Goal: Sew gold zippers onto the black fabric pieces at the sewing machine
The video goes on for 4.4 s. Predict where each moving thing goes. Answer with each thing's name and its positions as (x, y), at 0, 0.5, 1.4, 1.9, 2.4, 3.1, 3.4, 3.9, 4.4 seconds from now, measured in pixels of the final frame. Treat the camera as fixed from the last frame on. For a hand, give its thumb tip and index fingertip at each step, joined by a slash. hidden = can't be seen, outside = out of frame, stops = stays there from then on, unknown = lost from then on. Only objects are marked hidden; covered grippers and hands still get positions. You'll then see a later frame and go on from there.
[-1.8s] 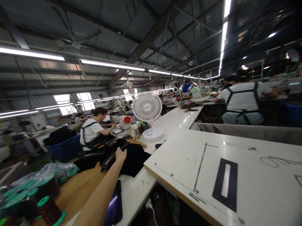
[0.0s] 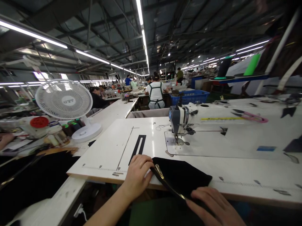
black fabric piece with gold zipper: (179, 179) (185, 164) (195, 177) (199, 170) (201, 163) (202, 160) (202, 160) (199, 163) (201, 163)
black slotted rectangular zipper frame: (138, 149) (138, 149) (138, 149) (138, 149) (138, 149) (138, 149) (138, 149) (144, 163) (149, 164)
left hand: (153, 171)/(156, 168) (178, 181)/(182, 179) (179, 184)/(179, 156) (190, 184)/(182, 154) (193, 177)/(182, 145) (187, 173)/(183, 163) (190, 183)/(189, 175) (143, 182)/(148, 163) (144, 156)/(151, 153)
right hand: (207, 204)/(191, 199) (199, 182)/(195, 182) (181, 151)/(180, 150) (195, 144)/(197, 148) (205, 146)/(203, 141) (185, 168)/(182, 150) (189, 160)/(184, 150) (186, 158)/(180, 147) (187, 155)/(180, 146)

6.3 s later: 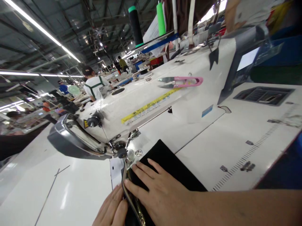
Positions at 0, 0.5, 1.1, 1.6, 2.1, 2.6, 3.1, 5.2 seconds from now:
black fabric piece with gold zipper: (165, 176) (164, 173) (162, 189) (157, 173) (153, 163) stops
black slotted rectangular zipper frame: hidden hidden (138, 212) (136, 196) (134, 185) (134, 187) (135, 187) (132, 172)
right hand: (137, 215)/(125, 182) (136, 205)/(126, 178) (145, 206)/(122, 188) (143, 185)/(124, 173) (143, 179)/(125, 169) (143, 179)/(124, 168) (139, 180)/(124, 168) unknown

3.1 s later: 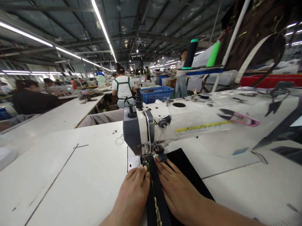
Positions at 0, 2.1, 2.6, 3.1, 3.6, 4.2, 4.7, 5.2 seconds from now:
black fabric piece with gold zipper: (179, 179) (178, 177) (175, 168) (173, 165) (175, 167) (174, 169) (174, 163) (175, 163)
black slotted rectangular zipper frame: (153, 191) (151, 176) (149, 167) (148, 170) (151, 172) (151, 174) (152, 172) (150, 171)
left hand: (147, 180)/(151, 174) (143, 178)/(150, 173) (141, 174)/(149, 169) (138, 180)/(148, 173) (141, 180)/(149, 173) (143, 181)/(149, 176) (143, 184)/(151, 174) (137, 184)/(150, 173)

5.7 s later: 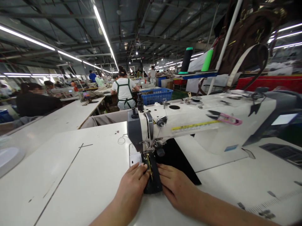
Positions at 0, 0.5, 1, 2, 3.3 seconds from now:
black fabric piece with gold zipper: (173, 161) (174, 159) (171, 157) (169, 151) (168, 147)
black slotted rectangular zipper frame: (150, 166) (150, 166) (149, 164) (148, 159) (148, 157)
left hand: (145, 177)/(152, 173) (146, 175)/(153, 172) (147, 171)/(152, 169) (145, 171)/(151, 169) (144, 164)/(147, 164)
right hand: (160, 184)/(149, 180) (160, 184)/(151, 182) (159, 178)/(149, 176) (157, 169)/(152, 172) (156, 158)/(151, 161)

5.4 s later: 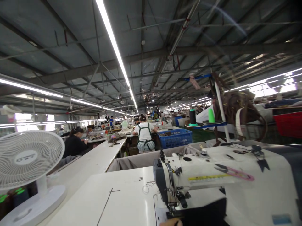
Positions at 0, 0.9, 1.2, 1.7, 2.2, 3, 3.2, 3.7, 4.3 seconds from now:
black slotted rectangular zipper frame: hidden hidden (194, 219) (197, 212) (199, 210) (201, 211) (202, 210) (203, 209) (201, 207)

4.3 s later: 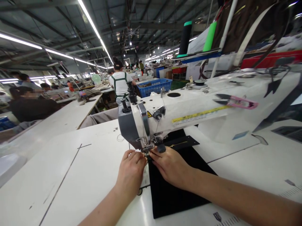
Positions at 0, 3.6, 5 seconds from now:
black fabric piece with gold zipper: (178, 164) (186, 188) (173, 178)
black slotted rectangular zipper frame: (174, 145) (158, 186) (155, 180)
left hand: (145, 159)/(147, 162) (145, 190)/(148, 196) (141, 172)/(145, 166)
right hand: (154, 160)/(147, 156) (180, 157)/(174, 153) (157, 166)/(149, 157)

